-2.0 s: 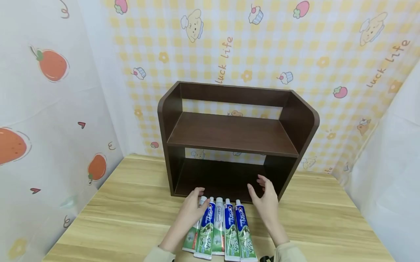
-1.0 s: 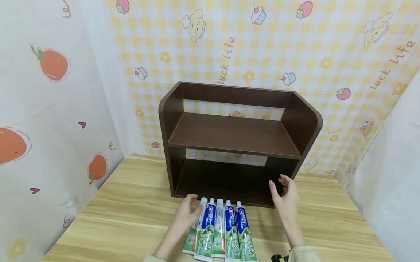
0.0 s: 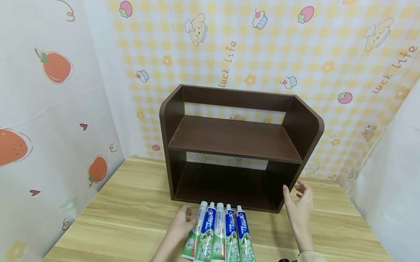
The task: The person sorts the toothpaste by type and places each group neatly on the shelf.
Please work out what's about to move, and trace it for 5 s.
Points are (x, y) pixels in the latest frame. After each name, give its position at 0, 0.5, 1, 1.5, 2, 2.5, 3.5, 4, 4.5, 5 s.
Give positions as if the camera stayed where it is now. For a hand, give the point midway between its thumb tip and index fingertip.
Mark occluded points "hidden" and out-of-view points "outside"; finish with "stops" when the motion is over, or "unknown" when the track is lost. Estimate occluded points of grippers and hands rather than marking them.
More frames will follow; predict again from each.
white and green toothpaste tube: (196, 231) (196, 231) (196, 231) (198, 230) (197, 230) (196, 229) (222, 212) (238, 206) (242, 198) (240, 197)
left hand: (193, 214) (192, 217) (195, 221) (196, 224) (196, 230) (197, 232) (220, 208) (235, 202) (240, 195) (240, 197)

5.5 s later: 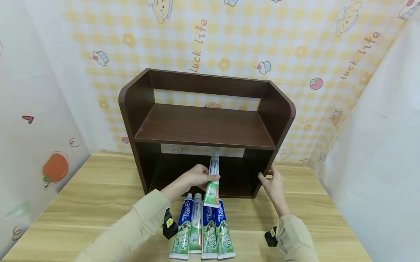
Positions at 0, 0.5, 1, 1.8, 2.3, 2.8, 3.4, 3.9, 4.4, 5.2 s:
white and green toothpaste tube: (213, 180) (218, 173) (223, 175) (231, 176) (235, 178) (240, 178) stops
left hand: (213, 181) (218, 173) (223, 175) (229, 173) (231, 175) (234, 175) (235, 176) (237, 180) (232, 176) (203, 172)

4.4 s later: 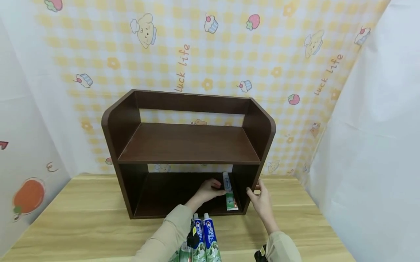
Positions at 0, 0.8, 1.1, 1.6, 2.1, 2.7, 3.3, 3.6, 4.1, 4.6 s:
blue and green Crest toothpaste tube: (174, 233) (174, 233) (174, 233) (174, 233) (174, 233) (174, 233) (174, 233) (164, 249) (164, 251) (165, 253)
left hand: (221, 191) (191, 188) (181, 189) (168, 196) (165, 205) (166, 219) (170, 233) (170, 238) (174, 251) (172, 251)

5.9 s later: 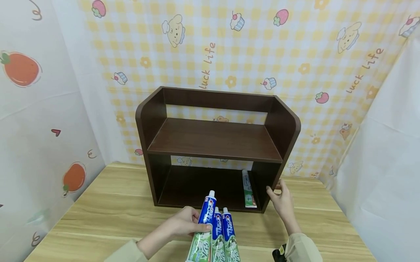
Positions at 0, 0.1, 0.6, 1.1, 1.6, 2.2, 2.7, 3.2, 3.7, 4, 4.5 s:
blue and green Crest toothpaste tube: (204, 229) (204, 229) (209, 224) (212, 221) (217, 217) (222, 211) (225, 208) (228, 206) (235, 196) (235, 189) (237, 175)
left hand: (207, 230) (208, 229) (210, 224) (214, 219) (217, 214) (223, 208) (226, 205) (228, 203) (236, 193) (237, 187) (238, 173)

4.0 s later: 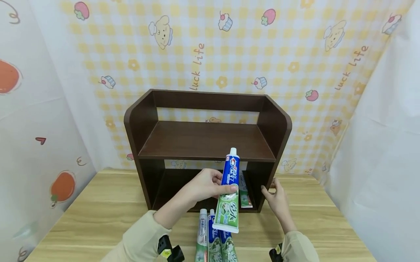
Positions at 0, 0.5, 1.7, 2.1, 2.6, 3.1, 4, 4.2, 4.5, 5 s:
blue and green Crest toothpaste tube: (229, 191) (231, 176) (237, 146) (241, 141) (245, 138) (248, 137) stops
left hand: (230, 188) (232, 174) (235, 144) (236, 138) (239, 134) (242, 133) (243, 134) (244, 136) (243, 133) (241, 130)

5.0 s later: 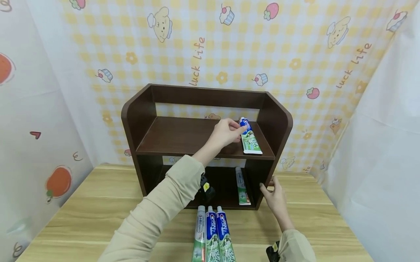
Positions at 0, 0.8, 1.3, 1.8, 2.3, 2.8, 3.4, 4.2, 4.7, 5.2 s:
left hand: (241, 128) (231, 152) (207, 182) (199, 205) (196, 217) (196, 222) (197, 230) (199, 239) stops

